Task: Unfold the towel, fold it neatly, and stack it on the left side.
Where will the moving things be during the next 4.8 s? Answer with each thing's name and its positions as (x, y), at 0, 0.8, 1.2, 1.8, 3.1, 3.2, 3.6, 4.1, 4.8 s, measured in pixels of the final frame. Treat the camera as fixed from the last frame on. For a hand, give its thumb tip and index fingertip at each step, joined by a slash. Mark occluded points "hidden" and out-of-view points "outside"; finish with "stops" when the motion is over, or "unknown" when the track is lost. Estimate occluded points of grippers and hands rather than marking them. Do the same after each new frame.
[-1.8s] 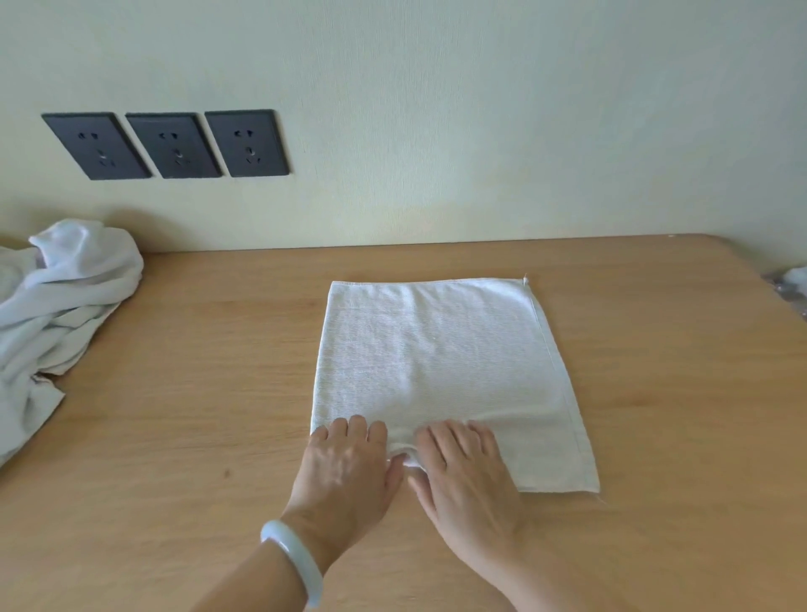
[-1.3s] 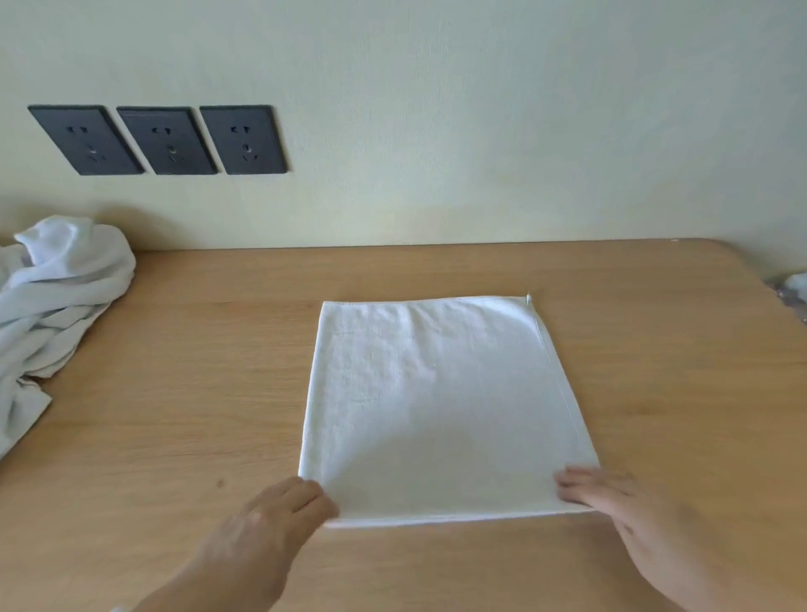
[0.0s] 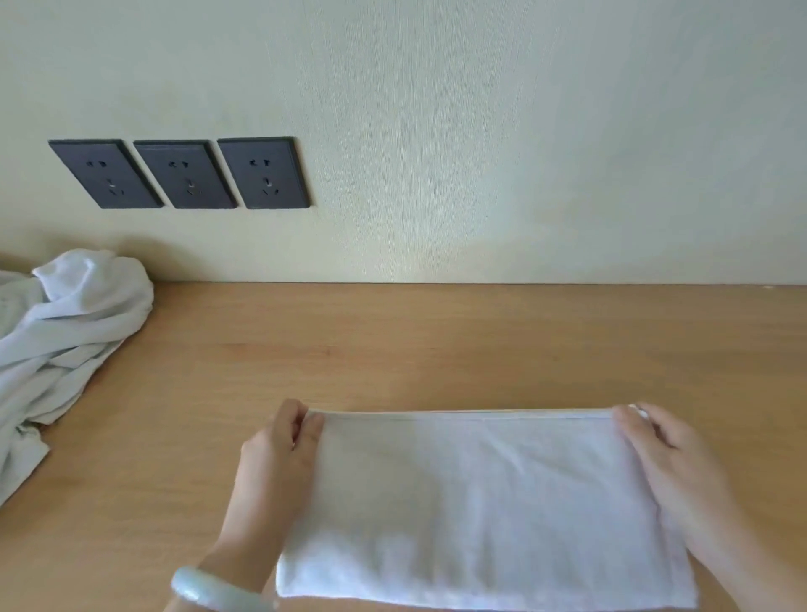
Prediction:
white hand towel: (479, 507) (468, 517) (471, 521) (484, 526) (463, 517) (470, 522) (454, 517) (461, 518) (465, 519)
left hand: (313, 415)/(311, 439) (434, 462)/(422, 428) (365, 476)/(335, 429) (316, 563)/(293, 571) (379, 518)/(370, 459) (379, 518)/(365, 460) (609, 538)/(615, 488) (620, 538)/(632, 477) (500, 509)/(493, 451)
right hand: (605, 402)/(609, 429) (466, 457)/(475, 426) (558, 466)/(577, 424) (328, 503)/(330, 454) (503, 514)/(508, 456) (593, 519)/(589, 466) (701, 600)/(687, 595) (679, 595)/outside (510, 499)/(506, 445)

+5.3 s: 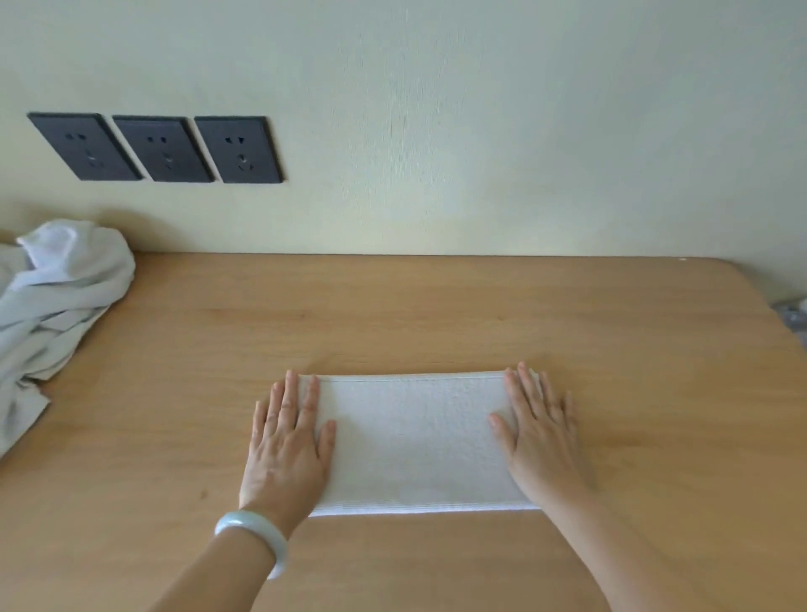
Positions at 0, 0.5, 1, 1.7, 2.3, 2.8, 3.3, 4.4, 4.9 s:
white hand towel: (414, 442) (421, 442) (421, 451) outside outside outside outside outside outside
left hand: (326, 421)/(305, 378) (297, 440)/(269, 433) (293, 439)/(300, 432) outside outside outside outside outside outside
right hand: (501, 413)/(515, 369) (540, 417)/(555, 415) (530, 423)/(525, 413) (47, 383)/(76, 385) outside outside outside outside outside

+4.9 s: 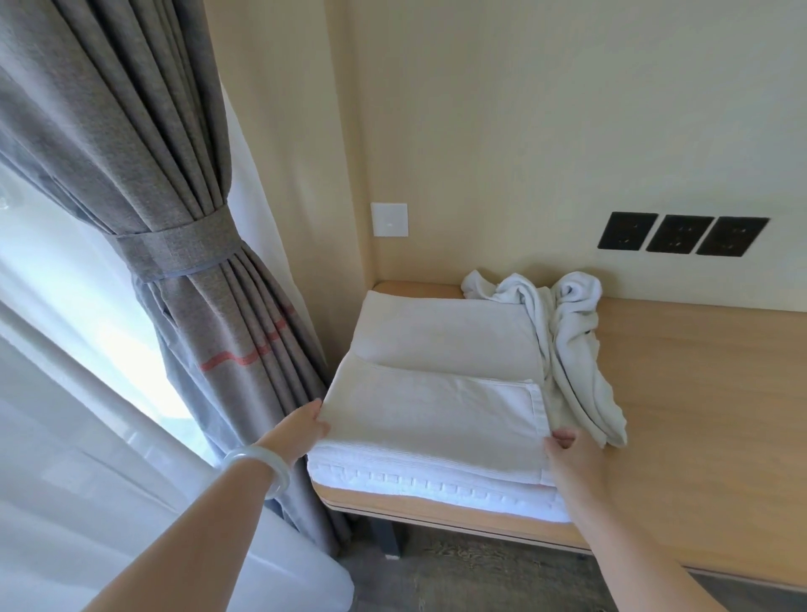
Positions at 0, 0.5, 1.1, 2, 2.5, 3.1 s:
white hand towel: (435, 419) (439, 422) (437, 423) (439, 353) hidden hidden
white hand towel: (583, 347) (583, 347) (583, 347) (576, 337) (694, 321) outside
left hand: (324, 426)/(331, 404) (440, 421)/(433, 376) (408, 410)/(392, 404) (589, 340)/(571, 327) (706, 274)/(717, 286) outside
right hand: (547, 437)/(551, 433) (463, 424)/(468, 380) (486, 411)/(496, 387) (594, 346)/(592, 347) (769, 282)/(746, 281) outside

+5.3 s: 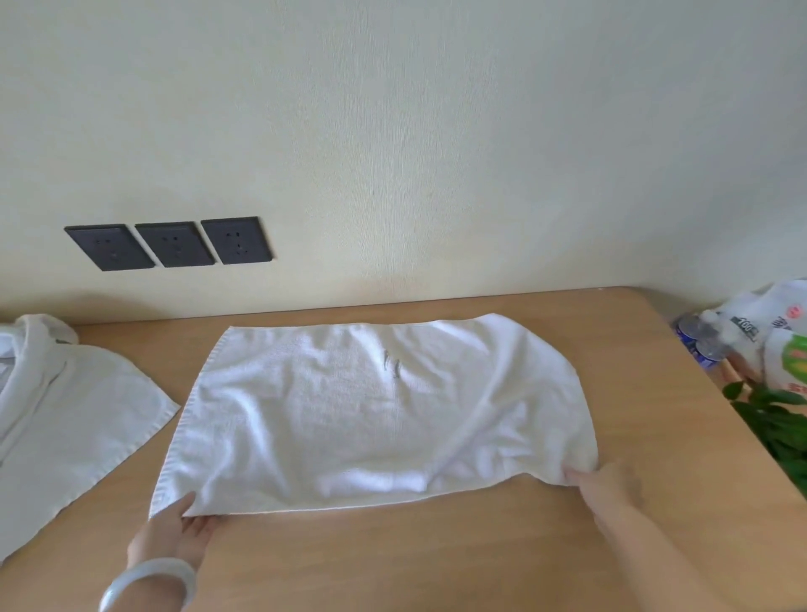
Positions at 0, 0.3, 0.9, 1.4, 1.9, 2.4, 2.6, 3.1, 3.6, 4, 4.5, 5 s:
white hand towel: (385, 410) (376, 410) (372, 420) (372, 435) (369, 438) (391, 364) (394, 338) (369, 346) (331, 304) (361, 435) stops
left hand: (187, 490)/(196, 494) (176, 458)/(176, 457) (364, 417)/(371, 428) (367, 406)/(384, 380) (365, 397)/(382, 375) (302, 421)/(299, 440) (242, 321)/(252, 313) (207, 262)/(211, 257) (190, 334)/(188, 328) (237, 584)/(245, 564) (304, 571)/(308, 541) (288, 576)/(298, 555)
right hand: (559, 476)/(586, 485) (562, 430)/(564, 421) (381, 417)/(376, 413) (389, 388)/(380, 415) (373, 382)/(370, 399) (485, 241)/(482, 234) (513, 225)/(517, 208) (520, 264)/(514, 251) (515, 320)/(508, 322) (487, 514)/(485, 510) (446, 526)/(442, 519) (464, 512)/(461, 513)

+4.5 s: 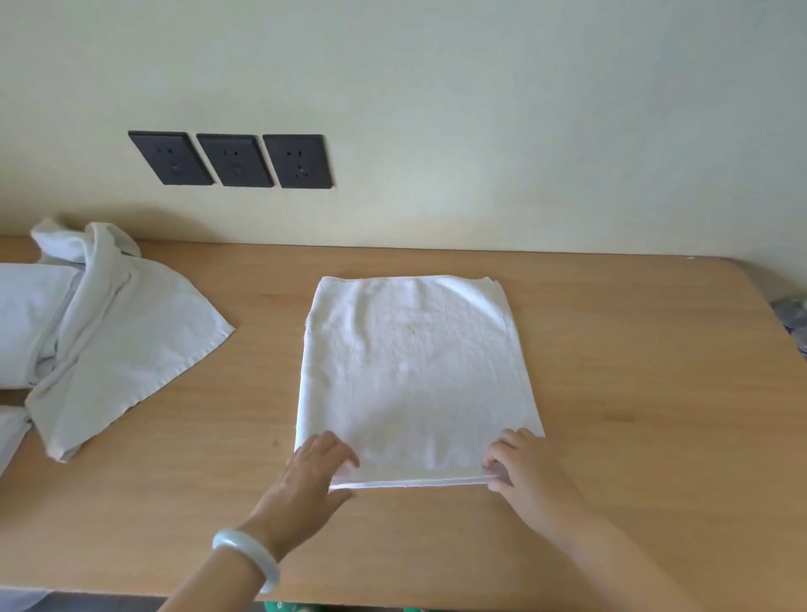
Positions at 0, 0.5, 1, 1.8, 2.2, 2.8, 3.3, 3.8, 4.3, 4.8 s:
white hand towel: (414, 379) (411, 378) (413, 381) (411, 392) (410, 390) (409, 387) (406, 401) (407, 383) (406, 371) (408, 361)
left hand: (347, 500)/(353, 473) (331, 502)/(342, 484) (310, 496)/(322, 488) (305, 525)/(320, 492) (391, 514)/(400, 497) (381, 496)/(388, 496) (388, 458)/(385, 458) (357, 394)/(347, 371) (311, 304)/(315, 313) (325, 301)/(324, 306)
right hand: (491, 482)/(488, 474) (512, 471)/(510, 472) (536, 487)/(516, 471) (526, 512)/(521, 498) (449, 504)/(444, 499) (454, 494)/(444, 490) (436, 457)/(436, 461) (463, 378)/(467, 371) (491, 315)/(503, 318) (487, 302)/(495, 312)

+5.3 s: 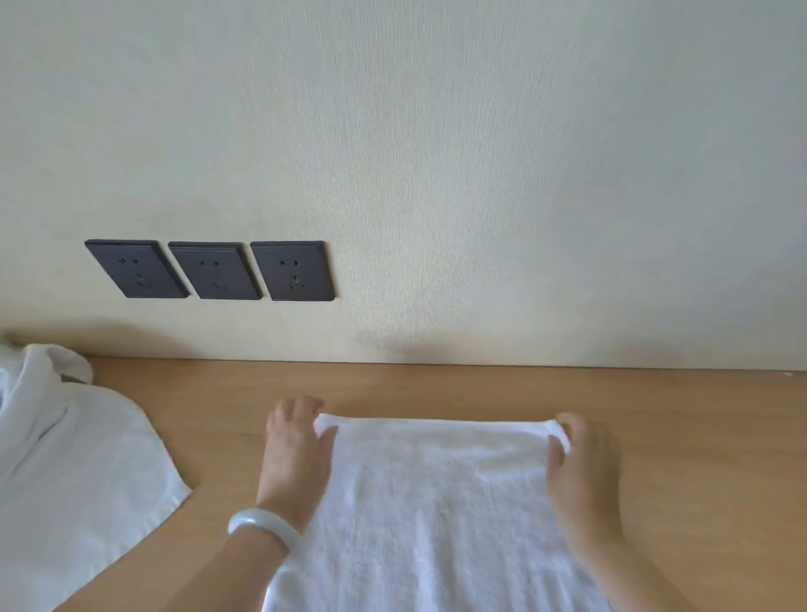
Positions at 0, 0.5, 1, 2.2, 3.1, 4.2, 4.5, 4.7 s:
white hand towel: (439, 530) (439, 542) (443, 555) outside outside outside outside outside
left hand: (327, 426)/(320, 410) (358, 491)/(323, 462) (362, 460)/(335, 429) outside/(355, 583) outside outside outside outside
right hand: (559, 436)/(561, 427) (534, 474)/(577, 474) (515, 453)/(549, 426) outside/(494, 574) outside outside outside outside

